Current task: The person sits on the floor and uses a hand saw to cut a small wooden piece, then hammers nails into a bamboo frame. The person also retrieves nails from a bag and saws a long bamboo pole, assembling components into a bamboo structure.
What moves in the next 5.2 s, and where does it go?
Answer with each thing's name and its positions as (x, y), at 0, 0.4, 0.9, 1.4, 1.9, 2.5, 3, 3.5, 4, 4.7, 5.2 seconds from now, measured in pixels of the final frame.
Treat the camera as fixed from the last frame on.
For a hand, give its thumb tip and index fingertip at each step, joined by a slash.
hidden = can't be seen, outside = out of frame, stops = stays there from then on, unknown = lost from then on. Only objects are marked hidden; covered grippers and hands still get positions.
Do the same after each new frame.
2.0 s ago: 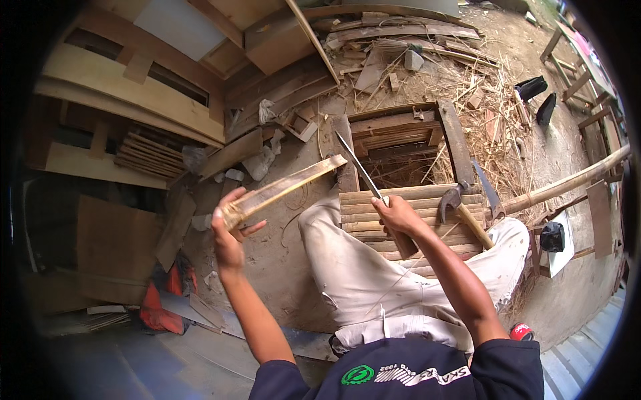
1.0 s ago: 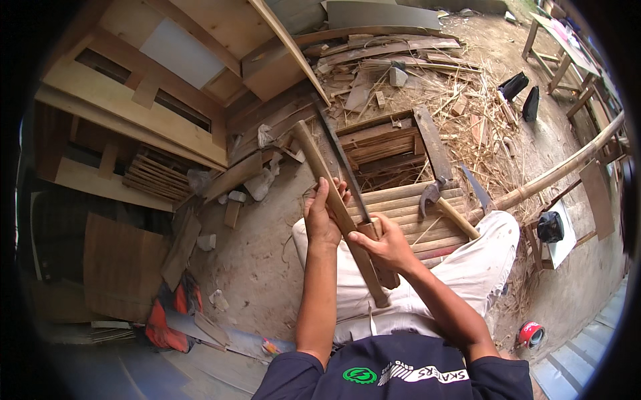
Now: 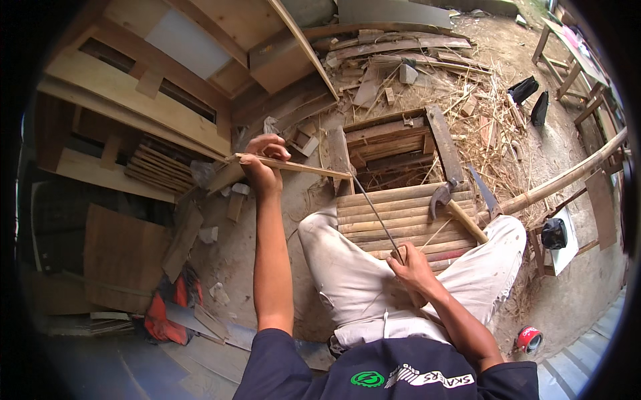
split bamboo slat: (298, 167) (291, 171) (288, 167) (288, 169) (288, 170) (287, 170) (285, 173) (289, 171) (292, 173) (292, 173) (309, 173)
machete with wooden handle: (386, 232) (384, 226) (372, 202) (373, 204) (374, 207) (365, 222) (365, 222) (370, 223) (386, 160) (365, 221) (386, 214)
left hand: (236, 163)/(274, 144) (240, 167)/(268, 149) (241, 165)/(269, 156) (248, 171)/(277, 160) (248, 172)/(277, 160) (244, 173)/(274, 160) (242, 176)/(273, 164) (250, 136)/(261, 159) (252, 143)/(262, 162) (248, 146)/(261, 164) (269, 169)/(283, 186)
right hand: (389, 257)/(398, 249) (392, 253)/(396, 258) (367, 219)/(368, 216) (368, 222)/(367, 228) (368, 226)/(369, 219) (370, 239)/(382, 251) (368, 237)/(376, 238) (375, 263)/(390, 252) (372, 242)/(380, 224) (376, 259)/(381, 250) (383, 257)/(393, 257)

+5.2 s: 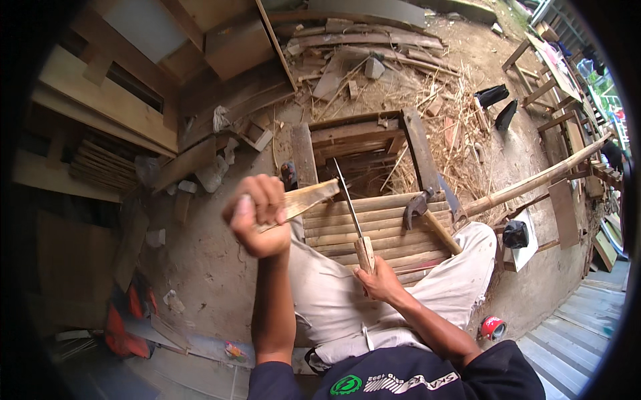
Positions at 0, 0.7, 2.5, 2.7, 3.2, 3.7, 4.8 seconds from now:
split bamboo slat: (297, 202) (257, 174) (245, 203) (252, 205) (259, 203) (259, 184) (245, 192)
machete with wooden handle: (357, 224) (343, 200) (338, 227) (346, 219) (331, 214) (276, 213) (370, 235)
left hand: (244, 199)/(260, 217) (178, 142)/(219, 161) (171, 179)/(202, 195) (173, 196)/(202, 212) (178, 205)/(209, 219) (174, 171)/(203, 187) (217, 195)/(225, 190)
right hand: (356, 270)/(365, 268) (340, 246)/(346, 232) (343, 257)/(351, 267) (350, 248)/(358, 249) (333, 243)/(342, 247) (316, 265)/(327, 260) (392, 270)/(403, 260)

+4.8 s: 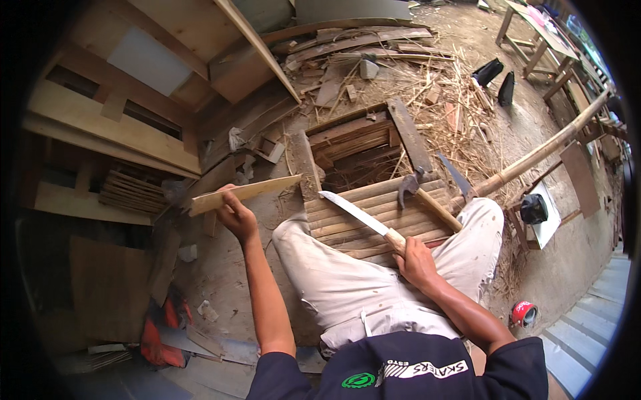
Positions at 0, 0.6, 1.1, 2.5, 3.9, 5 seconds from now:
split bamboo slat: (246, 191) (267, 183) (317, 169) (342, 143) (365, 115) (412, 118)
machete with wooden handle: (373, 223) (371, 239) (371, 239) (367, 242) (458, 156) (423, 162)
claw hammer with wooden handle: (427, 199) (425, 197) (410, 218) (417, 224) stops
left hand: (222, 194)/(231, 192) (204, 192)/(210, 190) (264, 192)/(277, 189) (306, 140)/(300, 142) (289, 90)/(327, 97) (358, 94)/(378, 109)
right hand: (398, 254)/(407, 243) (423, 208)/(432, 194) (418, 225)/(424, 213) (392, 256)/(399, 239) (456, 179)/(460, 176) (443, 185)/(451, 181)

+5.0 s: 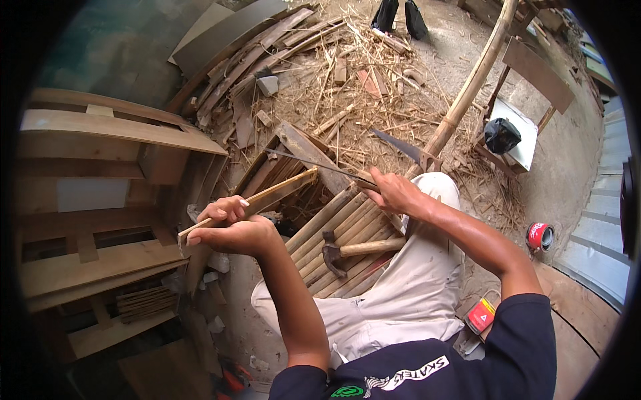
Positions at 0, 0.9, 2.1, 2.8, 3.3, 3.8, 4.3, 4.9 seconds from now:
split bamboo slat: (255, 201) (260, 211) (249, 203) (249, 203) (242, 207) (242, 212) stops
machete with wooden handle: (343, 172) (356, 172) (325, 162) (354, 163) (351, 163) (358, 166) (352, 163) (335, 185)
left hand: (182, 244)/(220, 217) (194, 274)/(234, 242) (182, 270)/(207, 229) (189, 260)/(217, 221) (182, 251)/(208, 217) (190, 242)/(213, 220) (190, 246)/(220, 224) (197, 249)/(227, 225)
right hand: (371, 189)/(380, 178) (374, 184)/(380, 170) (361, 186)/(368, 173) (373, 185)/(381, 171) (370, 187)/(377, 173) (370, 188)/(379, 176) (373, 187)/(383, 177) (359, 201)/(365, 188)

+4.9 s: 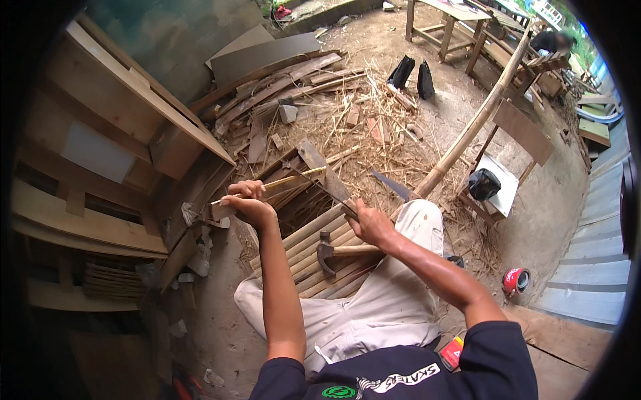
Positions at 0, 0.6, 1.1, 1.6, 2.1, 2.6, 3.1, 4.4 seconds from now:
split bamboo slat: (270, 185) (262, 196) (261, 193) (265, 234) (303, 242) (267, 213) (269, 155) (270, 182)
machete with wooden handle: (337, 199) (327, 209) (347, 200) (367, 170) (371, 154) (384, 146) (370, 186) (291, 188)
left hand: (217, 203)/(246, 196) (216, 214)/(234, 203) (215, 206)/(232, 200) (206, 285)/(210, 260) (249, 277)/(274, 284) (264, 182)/(276, 186) (235, 134)/(222, 118) (225, 171)/(228, 178)
right hand: (356, 213)/(363, 203) (346, 229)/(352, 216) (362, 211)/(372, 201) (342, 203)/(351, 201) (340, 191)/(354, 184) (356, 190)/(369, 180) (360, 225)/(368, 217) (318, 220)/(319, 203)

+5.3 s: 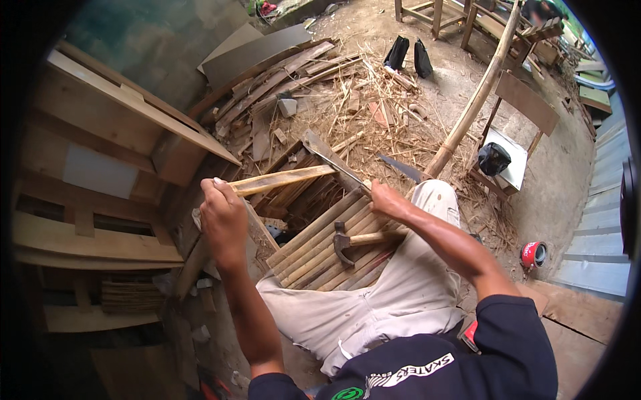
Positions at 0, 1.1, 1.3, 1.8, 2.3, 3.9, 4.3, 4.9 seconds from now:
split bamboo slat: (274, 181) (273, 189) (275, 189) (275, 193) (280, 191) (287, 217) (283, 269) (287, 273)
machete with wooden handle: (353, 177) (277, 210) (287, 210) (328, 189) (303, 214) (354, 174) (293, 167) (285, 169)
left hand: (219, 179)/(221, 187) (224, 191)/(234, 207) (224, 194)/(234, 210) (219, 201)/(231, 218) (232, 210)/(227, 207) (236, 255)/(246, 264) (235, 319)/(245, 319) (231, 317)/(241, 318)
right hand: (371, 203)/(371, 192) (306, 247)/(312, 229) (309, 237)/(318, 221) (337, 216)/(344, 205) (325, 242)/(331, 224) (371, 197)/(382, 188) (315, 165)/(308, 153) (305, 160)/(294, 150)

